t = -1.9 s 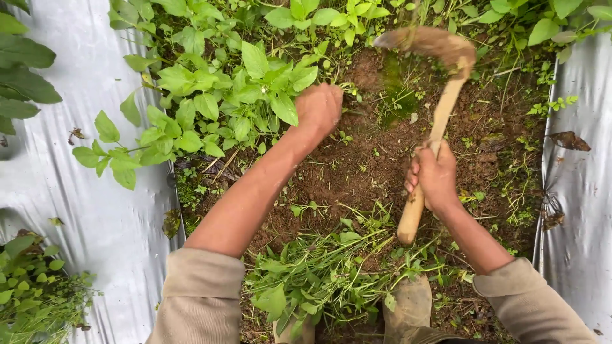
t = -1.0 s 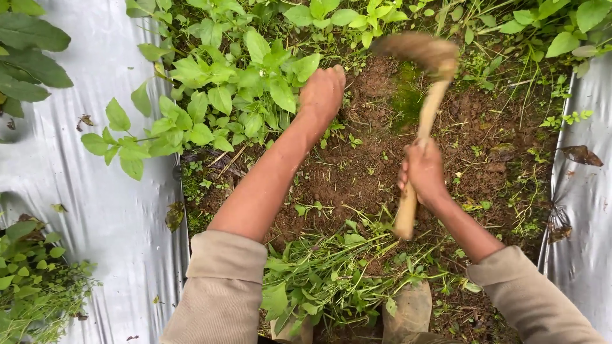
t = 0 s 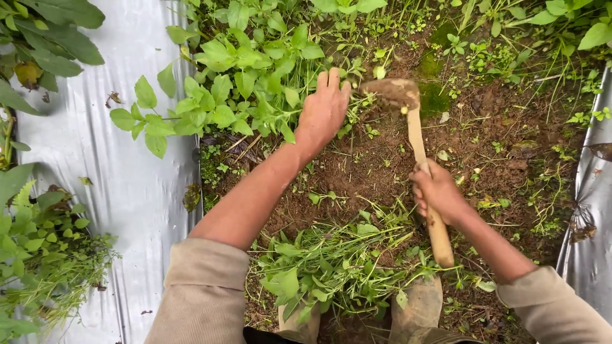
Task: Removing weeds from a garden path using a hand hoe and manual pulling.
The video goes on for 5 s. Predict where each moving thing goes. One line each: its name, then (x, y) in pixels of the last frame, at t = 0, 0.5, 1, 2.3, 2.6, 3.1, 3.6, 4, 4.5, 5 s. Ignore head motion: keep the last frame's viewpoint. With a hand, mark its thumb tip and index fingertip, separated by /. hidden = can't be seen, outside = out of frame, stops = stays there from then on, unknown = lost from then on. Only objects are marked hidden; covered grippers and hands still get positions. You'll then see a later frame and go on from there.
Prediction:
hand hoe with wooden handle: (417, 141) (413, 124) (427, 106) (451, 113) (436, 103) (451, 117) (401, 219) (436, 112) (402, 118) (391, 173)
handful of leafy green weeds: (323, 110) (315, 118) (313, 119) (308, 131) (302, 136) (285, 158) (272, 173) (266, 173) (255, 196) (258, 248)
left hand: (340, 91)/(341, 91) (330, 106)/(327, 122) (335, 108)/(333, 126) (325, 114)/(328, 132) (327, 122)/(331, 142) (302, 148)/(307, 141) (302, 161)/(298, 172) (288, 170)/(291, 159) (287, 184)/(285, 196) (276, 232)/(269, 212)
right hand: (414, 175)/(412, 177) (407, 159)/(406, 160) (410, 148)/(407, 147) (411, 145)/(409, 145) (406, 146)/(404, 149) (433, 159)/(431, 164) (415, 244)/(410, 231) (423, 147)/(422, 148) (392, 159)/(389, 158) (419, 203)/(421, 208)

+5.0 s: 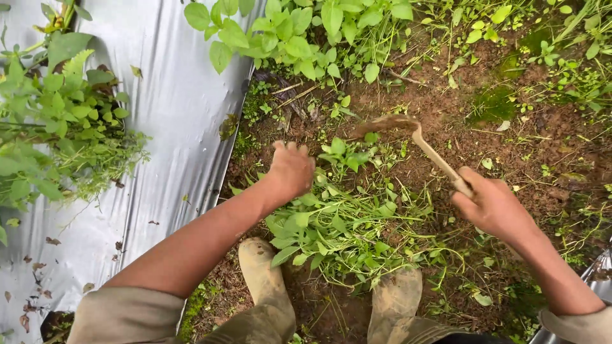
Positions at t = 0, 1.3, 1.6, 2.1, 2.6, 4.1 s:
hand hoe with wooden handle: (437, 161) (463, 36) (425, 64) (460, 59) (489, 39) (449, 60)
handful of leafy green weeds: (287, 191) (324, 156) (324, 156) (324, 156) (324, 156) hidden
bunch of thin-stemmed weeds: hidden (349, 29) (355, 31) (354, 32) (357, 44) (336, 71)
left hand: (304, 184)/(301, 164) (352, 34)/(353, 19) (362, 29)/(353, 37) (347, 18)/(348, 16) (357, 20)/(353, 33) (331, 70)/(328, 78)
right hand: (456, 197)/(457, 202) (435, 75)/(433, 80) (410, 101)/(409, 104) (432, 99)/(430, 103) (444, 79)/(445, 78) (405, 105)/(403, 103)

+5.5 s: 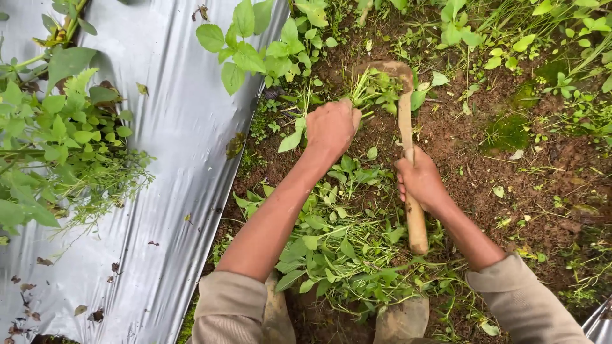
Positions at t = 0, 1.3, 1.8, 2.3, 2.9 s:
hand hoe with wooden handle: (405, 129) (517, 138) (455, 155) (479, 131) (513, 126)
bunch of thin-stemmed weeds: (352, 105) (351, 163) (366, 163) stops
left hand: (349, 112)/(348, 126) (353, 166)/(365, 149) (414, 113)/(381, 95) (392, 101)/(389, 111) (398, 108)/(392, 116)
right hand: (400, 164)/(396, 162) (493, 184)/(489, 174) (447, 190)/(444, 180) (460, 167)/(458, 166) (467, 162)/(466, 158)

